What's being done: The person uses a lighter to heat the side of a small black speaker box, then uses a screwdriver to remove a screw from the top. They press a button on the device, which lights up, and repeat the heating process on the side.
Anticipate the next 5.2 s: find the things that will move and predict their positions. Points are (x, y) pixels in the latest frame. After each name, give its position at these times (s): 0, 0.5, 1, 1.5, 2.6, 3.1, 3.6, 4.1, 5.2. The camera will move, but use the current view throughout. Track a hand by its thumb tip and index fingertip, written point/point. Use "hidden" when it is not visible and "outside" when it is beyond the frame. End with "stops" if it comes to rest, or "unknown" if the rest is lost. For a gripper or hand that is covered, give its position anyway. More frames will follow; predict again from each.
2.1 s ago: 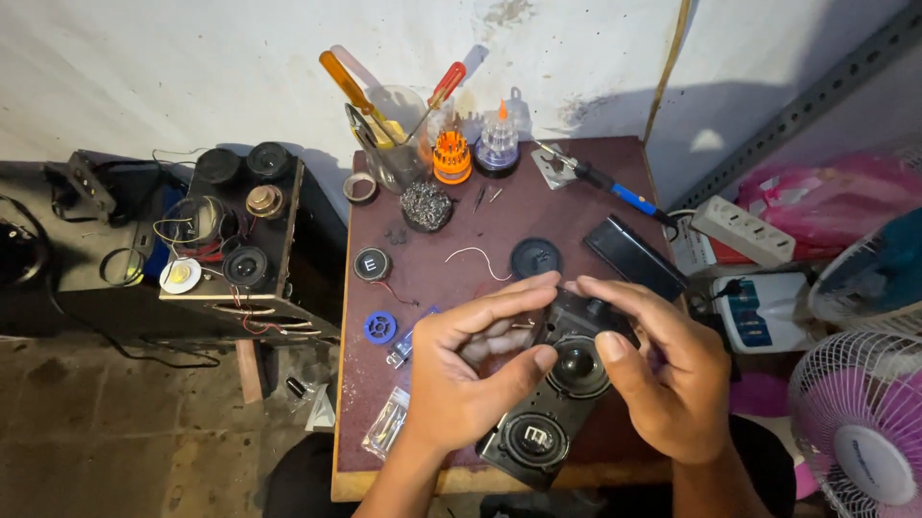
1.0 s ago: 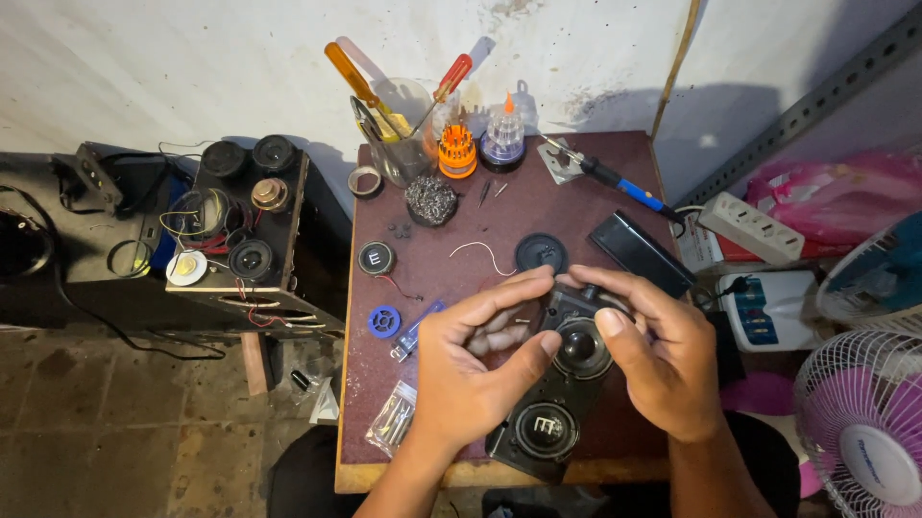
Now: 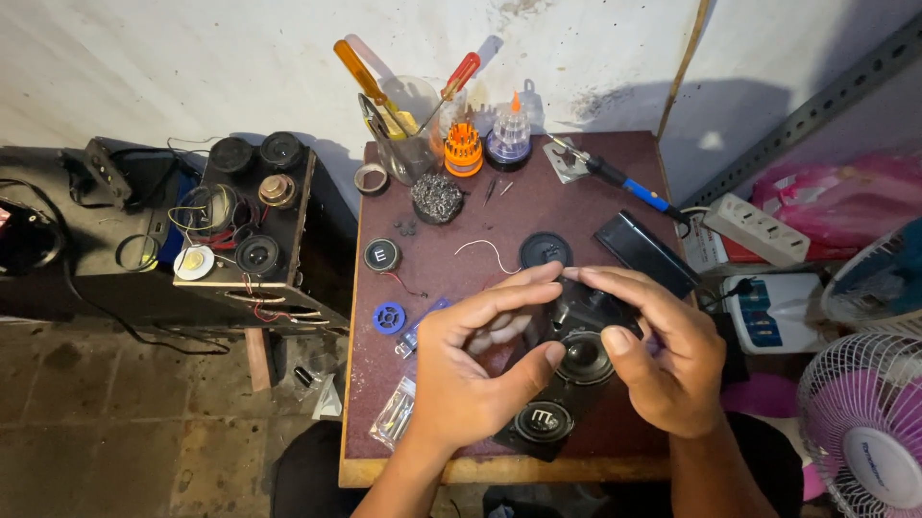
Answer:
small black speaker box: (568, 368) (568, 369) (567, 368) (569, 365) (584, 348) stops
left hand: (560, 350)/(557, 295) (559, 347)/(556, 295) (558, 347)/(555, 295) (560, 347)/(555, 280) (573, 343)/(544, 249) (577, 342)/(564, 259) stops
right hand: (610, 327)/(587, 276) (609, 327)/(586, 279) (608, 329)/(587, 277) (610, 328)/(587, 276) (595, 321)/(598, 251) (600, 320)/(601, 254) (599, 318)/(593, 255) stops

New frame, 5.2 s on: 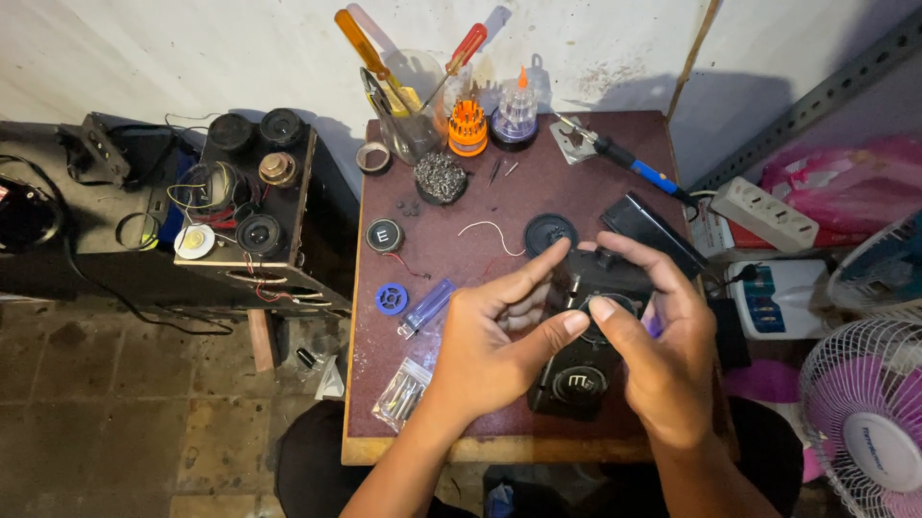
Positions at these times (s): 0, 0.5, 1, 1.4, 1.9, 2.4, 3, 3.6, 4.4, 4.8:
right hand: (598, 299)/(600, 239) (613, 308)/(602, 237) (616, 310)/(608, 238) (616, 314)/(613, 243) (620, 317)/(616, 244) (624, 321)/(618, 246) (621, 316)/(616, 245) (646, 305)/(618, 247) stops

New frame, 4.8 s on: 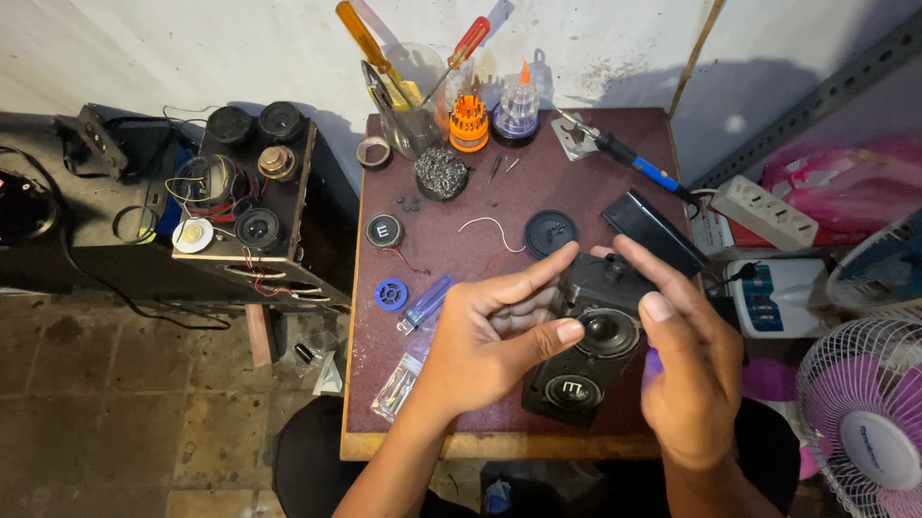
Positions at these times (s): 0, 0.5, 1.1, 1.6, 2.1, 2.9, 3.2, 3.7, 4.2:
small black speaker box: (591, 338) (590, 337) (590, 337) (589, 340) (555, 283) stops
left hand: (579, 331)/(574, 249) (578, 333)/(575, 250) (578, 333)/(576, 250) (577, 326)/(571, 244) (524, 271)/(496, 210) (496, 265)/(494, 226) (495, 272)/(493, 236) (494, 266)/(489, 241) (490, 262)/(488, 240)
right hand: (652, 303)/(621, 244) (654, 304)/(625, 243) (654, 302)/(623, 245) (651, 288)/(616, 238) (604, 305)/(568, 246) (576, 329)/(570, 269) (576, 327)/(570, 272) (565, 344)/(580, 278) (558, 344)/(585, 273)

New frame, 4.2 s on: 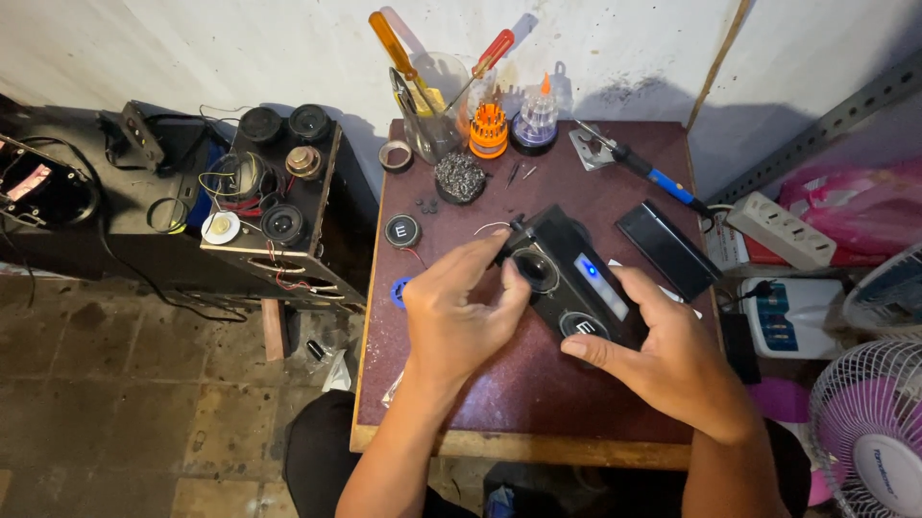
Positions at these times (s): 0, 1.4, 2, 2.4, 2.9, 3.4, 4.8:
left hand: (508, 261)/(507, 240) (509, 259)/(512, 244) (513, 262)/(514, 246) (518, 264)/(516, 250) (520, 267)/(513, 253) (507, 257)/(508, 238) (534, 278)/(502, 239)
right hand: (570, 345)/(599, 278) (576, 339)/(596, 271) (574, 345)/(597, 273) (578, 346)/(603, 272) (580, 352)/(609, 269) (571, 332)/(596, 271) (606, 340)/(581, 268)

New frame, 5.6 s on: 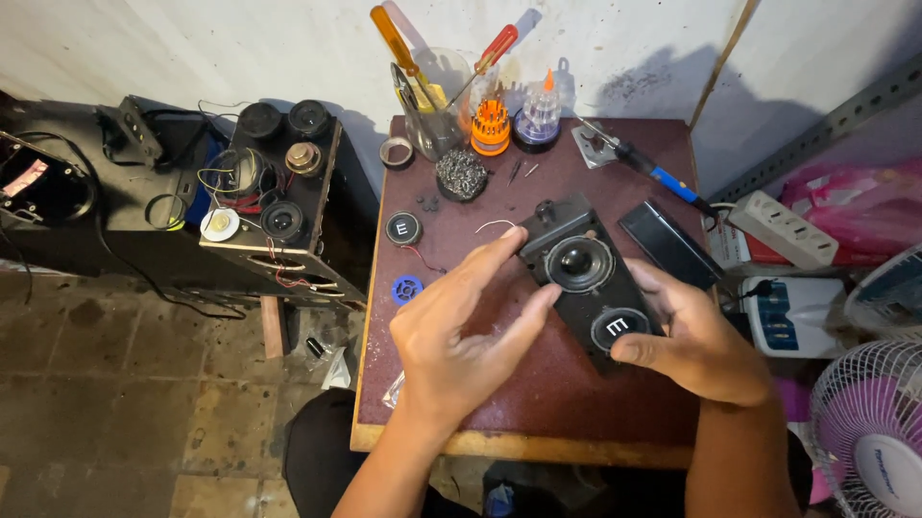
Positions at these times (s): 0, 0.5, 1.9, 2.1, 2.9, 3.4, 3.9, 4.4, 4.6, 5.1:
small black speaker box: (591, 282) (586, 477) (466, 323) (413, 327) (383, 338) (431, 327) (485, 344) (500, 356) stops
purple lighter: hidden hidden hidden hidden hidden (502, 291) (555, 374) stops
left hand: (552, 282)/(511, 238) (441, 283)/(456, 250) (383, 294)/(450, 245) (302, 306)/(403, 238) (263, 325)/(373, 257) (333, 296)/(405, 247) (473, 355)/(472, 278) (490, 371)/(481, 284) (484, 368)/(479, 282) (489, 378)/(479, 285)
right hand: (615, 347)/(588, 267) (630, 497)/(569, 436) (644, 307)/(640, 300) (680, 298)/(682, 287) (473, 322)/(458, 325) (499, 310)/(511, 286) (556, 332)/(528, 374) (550, 323)/(530, 369) (551, 324)/(525, 373) (557, 325)/(536, 370)

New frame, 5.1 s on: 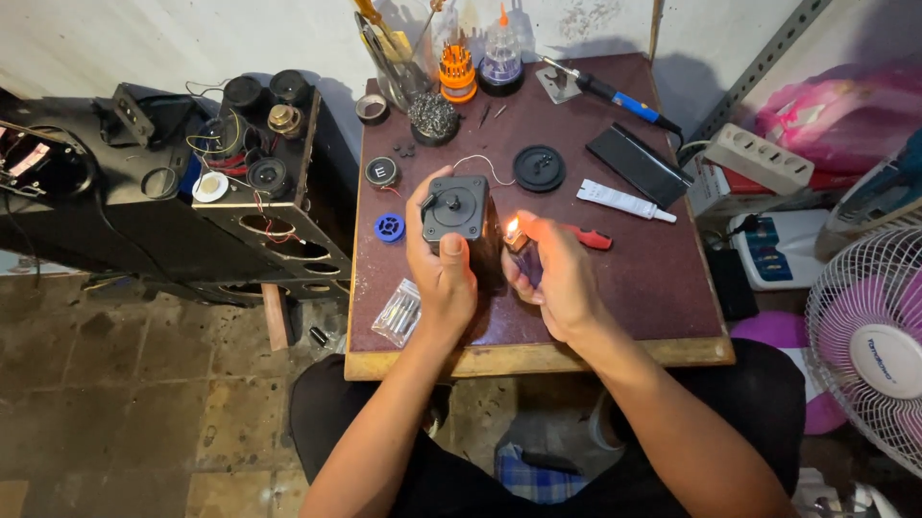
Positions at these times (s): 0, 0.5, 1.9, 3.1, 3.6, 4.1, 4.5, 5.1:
purple lighter: (524, 256) (520, 258) (523, 255) (514, 263) (527, 249) (530, 245) (533, 238) (528, 236)
left hand: (449, 234)/(440, 170) (449, 238)/(441, 174) (451, 239)/(440, 169) (437, 234)/(438, 172) (449, 243)/(450, 172) (454, 250)/(457, 176) (454, 254)/(462, 178) (438, 262)/(456, 178)
right hand: (522, 213)/(507, 261) (517, 218)/(502, 255) (523, 205)/(505, 269) (514, 225)/(499, 273) (528, 211)/(510, 245) (532, 204)/(514, 244) (537, 197)/(521, 240) (531, 201)/(516, 243)

